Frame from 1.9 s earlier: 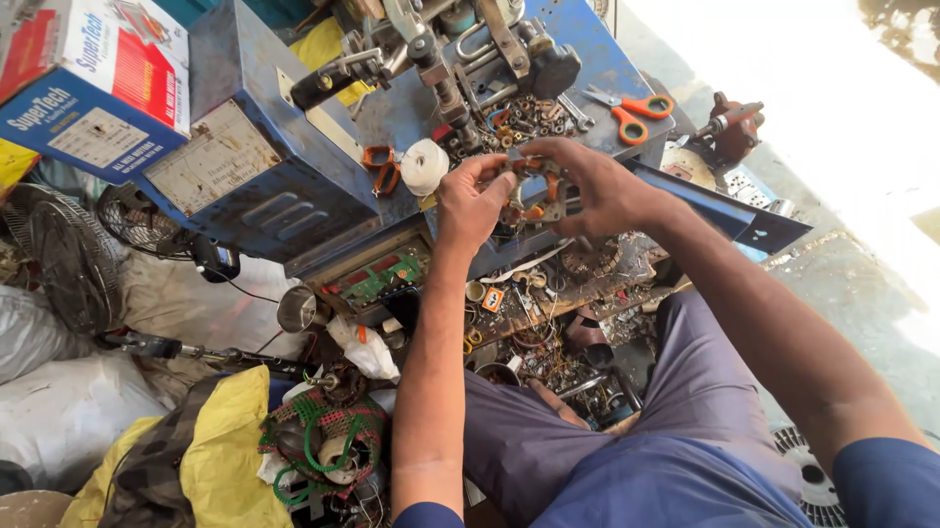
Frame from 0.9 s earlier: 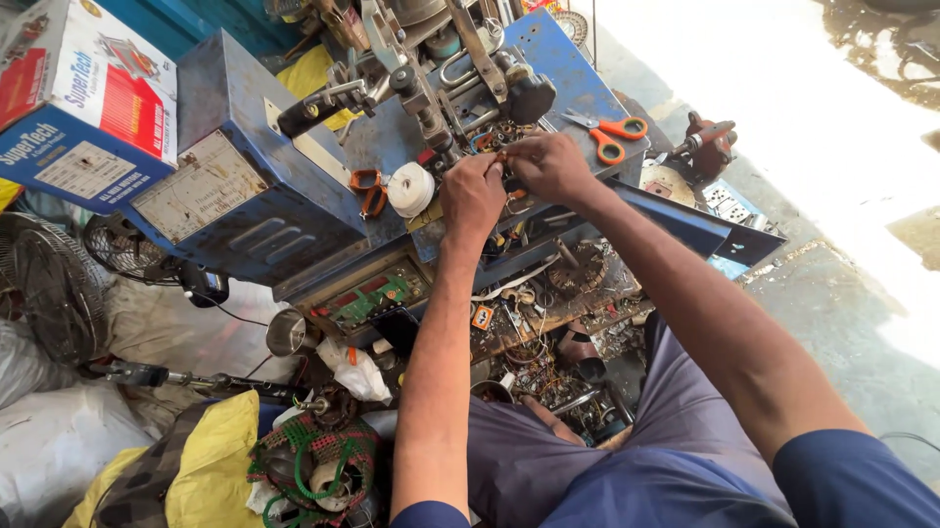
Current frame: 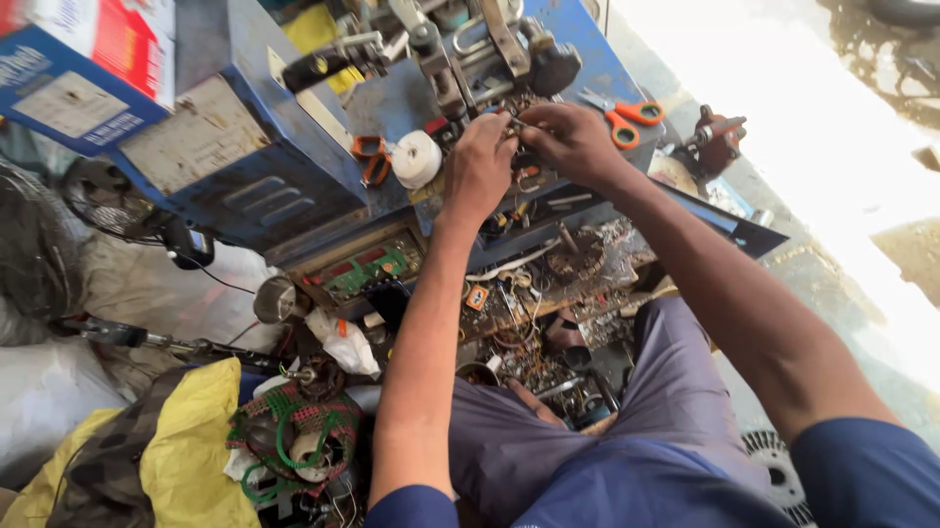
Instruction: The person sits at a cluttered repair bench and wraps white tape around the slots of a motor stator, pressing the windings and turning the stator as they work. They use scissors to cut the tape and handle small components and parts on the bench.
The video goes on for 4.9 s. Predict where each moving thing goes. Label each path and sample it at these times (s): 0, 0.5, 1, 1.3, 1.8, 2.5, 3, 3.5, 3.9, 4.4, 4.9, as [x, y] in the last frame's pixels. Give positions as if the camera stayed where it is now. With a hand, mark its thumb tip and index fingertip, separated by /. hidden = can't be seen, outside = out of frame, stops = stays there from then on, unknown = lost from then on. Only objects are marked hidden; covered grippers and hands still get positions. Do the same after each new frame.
motor stator with copper windings: [520, 158] [514, 153] [516, 139] [512, 151] [512, 160] [512, 158] [515, 159] [523, 168] [519, 163] [501, 162] [501, 162]
left hand: [506, 142]/[505, 124] [523, 171]/[520, 163] [535, 172]/[526, 156] [560, 176]/[515, 148] [531, 194]/[508, 170] [530, 191]/[503, 159] [535, 189]/[492, 136] [543, 192]/[513, 136] [543, 192]/[506, 126] [516, 186]/[480, 134] [352, 180]/[327, 164]
right hand: [531, 132]/[526, 122] [535, 166]/[533, 155] [543, 138]/[536, 130] [539, 137]/[534, 127] [534, 146]/[544, 143] [517, 138]/[527, 132] [508, 137]/[510, 132] [512, 142]/[502, 143] [533, 138]/[533, 113] [714, 379]/[717, 363] [679, 274]/[681, 265]

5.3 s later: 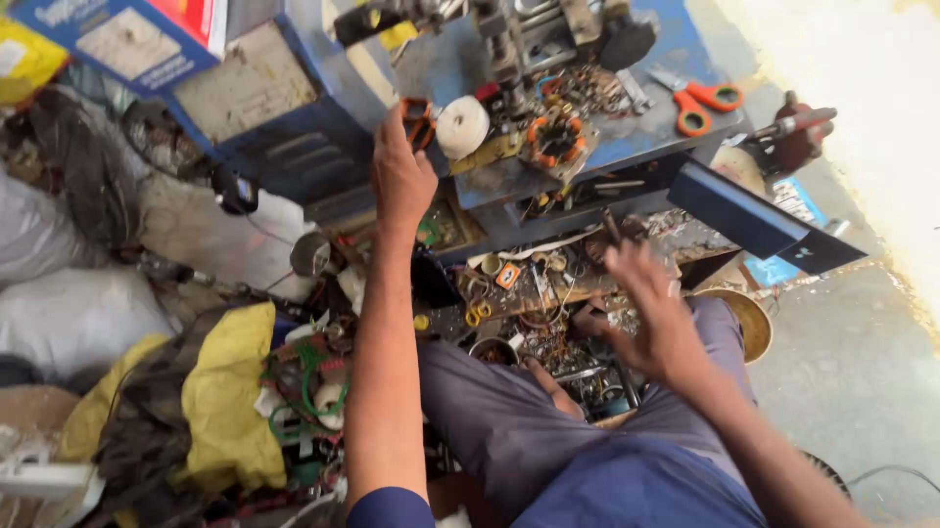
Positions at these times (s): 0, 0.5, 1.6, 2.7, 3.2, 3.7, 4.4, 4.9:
copper wire coil: [421, 133] [402, 126] [608, 296] [623, 315] [564, 267] [505, 208] [438, 140] [438, 140]
left hand: [423, 148]/[402, 105] [400, 139]/[384, 107] [597, 289]/[589, 243] [601, 322]/[609, 276] [535, 258]/[543, 248] [438, 103]/[431, 111] [544, 171]/[539, 177] [539, 177]/[537, 168]
right hand: [609, 325]/[625, 260] [728, 396]/[737, 378] [634, 301]/[627, 265] [641, 309]/[633, 281] [633, 302]/[621, 276] [691, 368]/[690, 350] [590, 190]/[592, 165] [624, 163]/[613, 132]

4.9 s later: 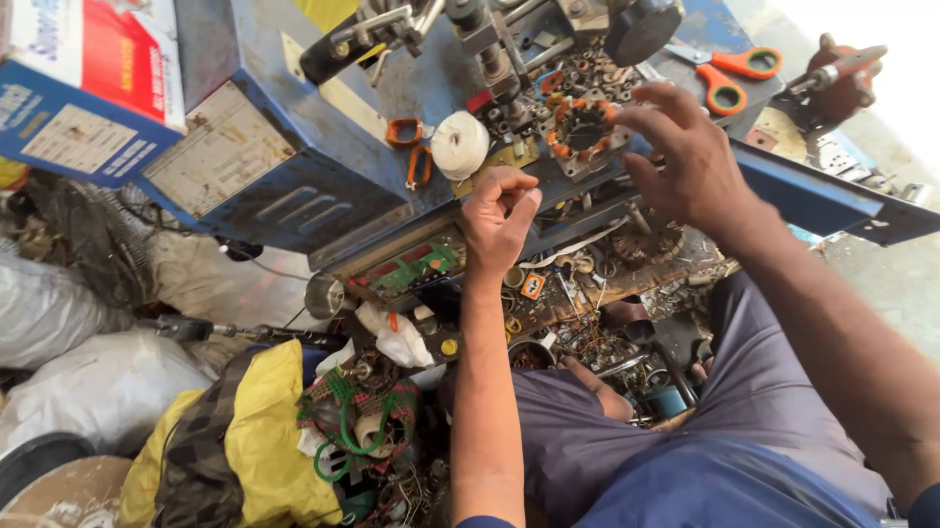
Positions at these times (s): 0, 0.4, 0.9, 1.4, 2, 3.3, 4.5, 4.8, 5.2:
left hand: [534, 193]/[531, 185] [595, 181]/[571, 152] [582, 175]/[578, 172] [568, 170]/[563, 148] [565, 175]/[560, 152] [567, 174]/[559, 164] [570, 176]/[565, 168] [571, 179]/[564, 172] [574, 176]/[572, 170]
right hand: [629, 165]/[612, 135] [613, 189]/[605, 189] [656, 154]/[652, 155] [581, 160]/[573, 144] [617, 165]/[619, 140] [646, 194]/[641, 189] [599, 168]/[606, 150] [609, 170]/[598, 152] [595, 181]/[592, 174]

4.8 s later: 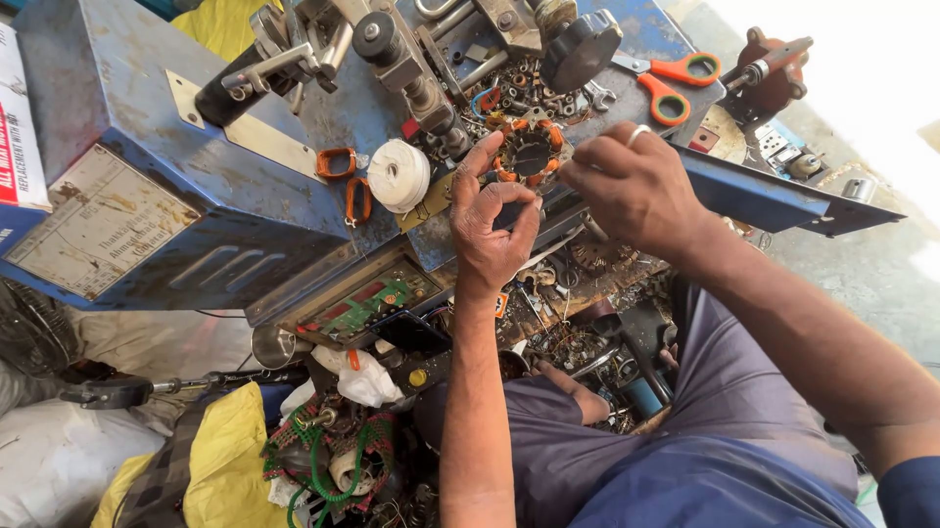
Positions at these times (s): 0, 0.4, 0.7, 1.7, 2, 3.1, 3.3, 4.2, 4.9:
left hand: [536, 200]/[529, 195] [539, 197]/[537, 192] [540, 194]/[540, 192] [552, 192]/[533, 173] [550, 191]/[531, 176] [537, 197]/[536, 193] [522, 187]/[519, 180] [557, 205]/[537, 202] [453, 263]/[452, 261]
right hand: [577, 188]/[564, 171] [563, 200]/[559, 193] [591, 143]/[591, 147] [580, 175]/[586, 177] [614, 126]/[610, 134] [595, 174]/[593, 168] [603, 189]/[602, 177] [590, 212]/[560, 173] [605, 170]/[604, 160]

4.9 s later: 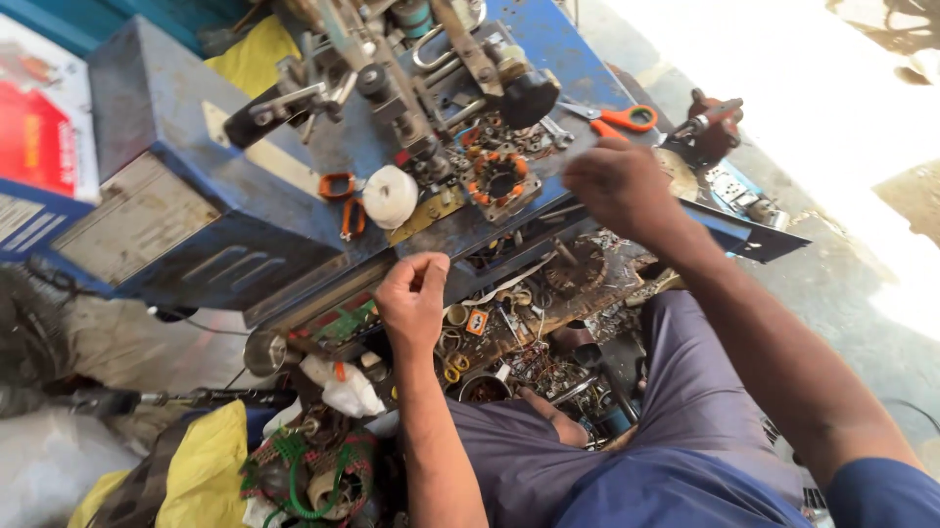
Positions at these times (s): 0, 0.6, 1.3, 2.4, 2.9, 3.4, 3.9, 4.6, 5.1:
motor stator with copper windings: [501, 182] [504, 162] [500, 171] stops
left hand: [441, 263]/[441, 262] [472, 212]/[448, 189] [477, 248]/[463, 230] [494, 195]/[491, 196] [465, 201]/[464, 200] [468, 211]/[467, 202] [453, 225]/[457, 225] [512, 174]/[506, 173] [510, 214]/[497, 218]
right hand: [568, 185]/[568, 176] [478, 202]/[497, 174] [525, 199]/[500, 184] [548, 229]/[548, 219] [609, 211]/[612, 203] [625, 213]/[627, 209] [609, 165]/[614, 162] [518, 229]/[515, 225] [511, 193]/[516, 173]

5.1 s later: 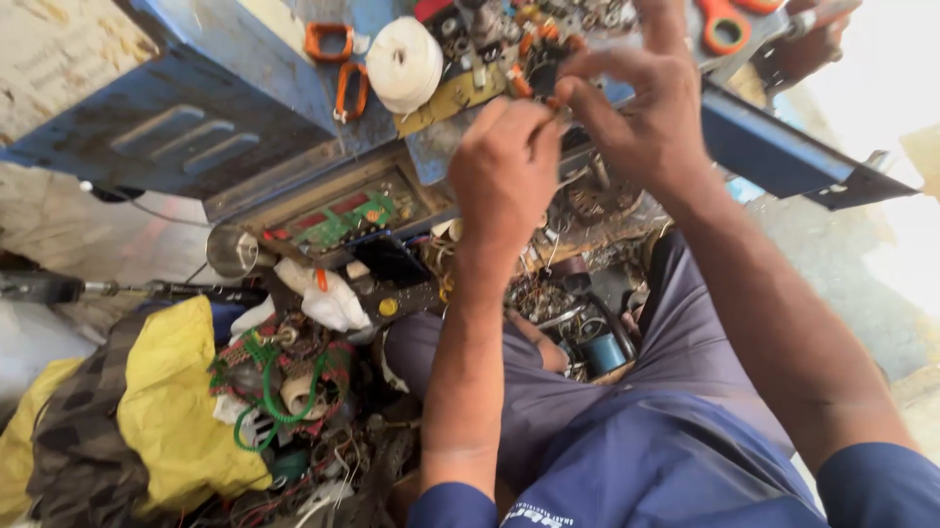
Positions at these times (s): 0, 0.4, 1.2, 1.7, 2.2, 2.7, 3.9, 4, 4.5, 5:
motor stator with copper windings: [551, 73] [551, 73] [557, 53] [551, 45] stops
left hand: [560, 122]/[541, 125] [415, 150]/[403, 157] [468, 102]/[451, 62] [562, 102]/[540, 67] [513, 105]/[510, 100] [422, 110]/[415, 88] [518, 93]/[508, 79] [550, 91]/[526, 42] [546, 108]/[540, 98] [551, 148]/[550, 119]
right hand: [567, 91]/[579, 60] [680, 45]/[692, 29] [566, 92]/outside [840, 108]/[764, 93] [564, 102]/[557, 89] [604, 78]/[644, 17] [644, 109]/[654, 111] [611, 172]/[608, 163] [570, 113]/[553, 83] [557, 106]/[562, 62]

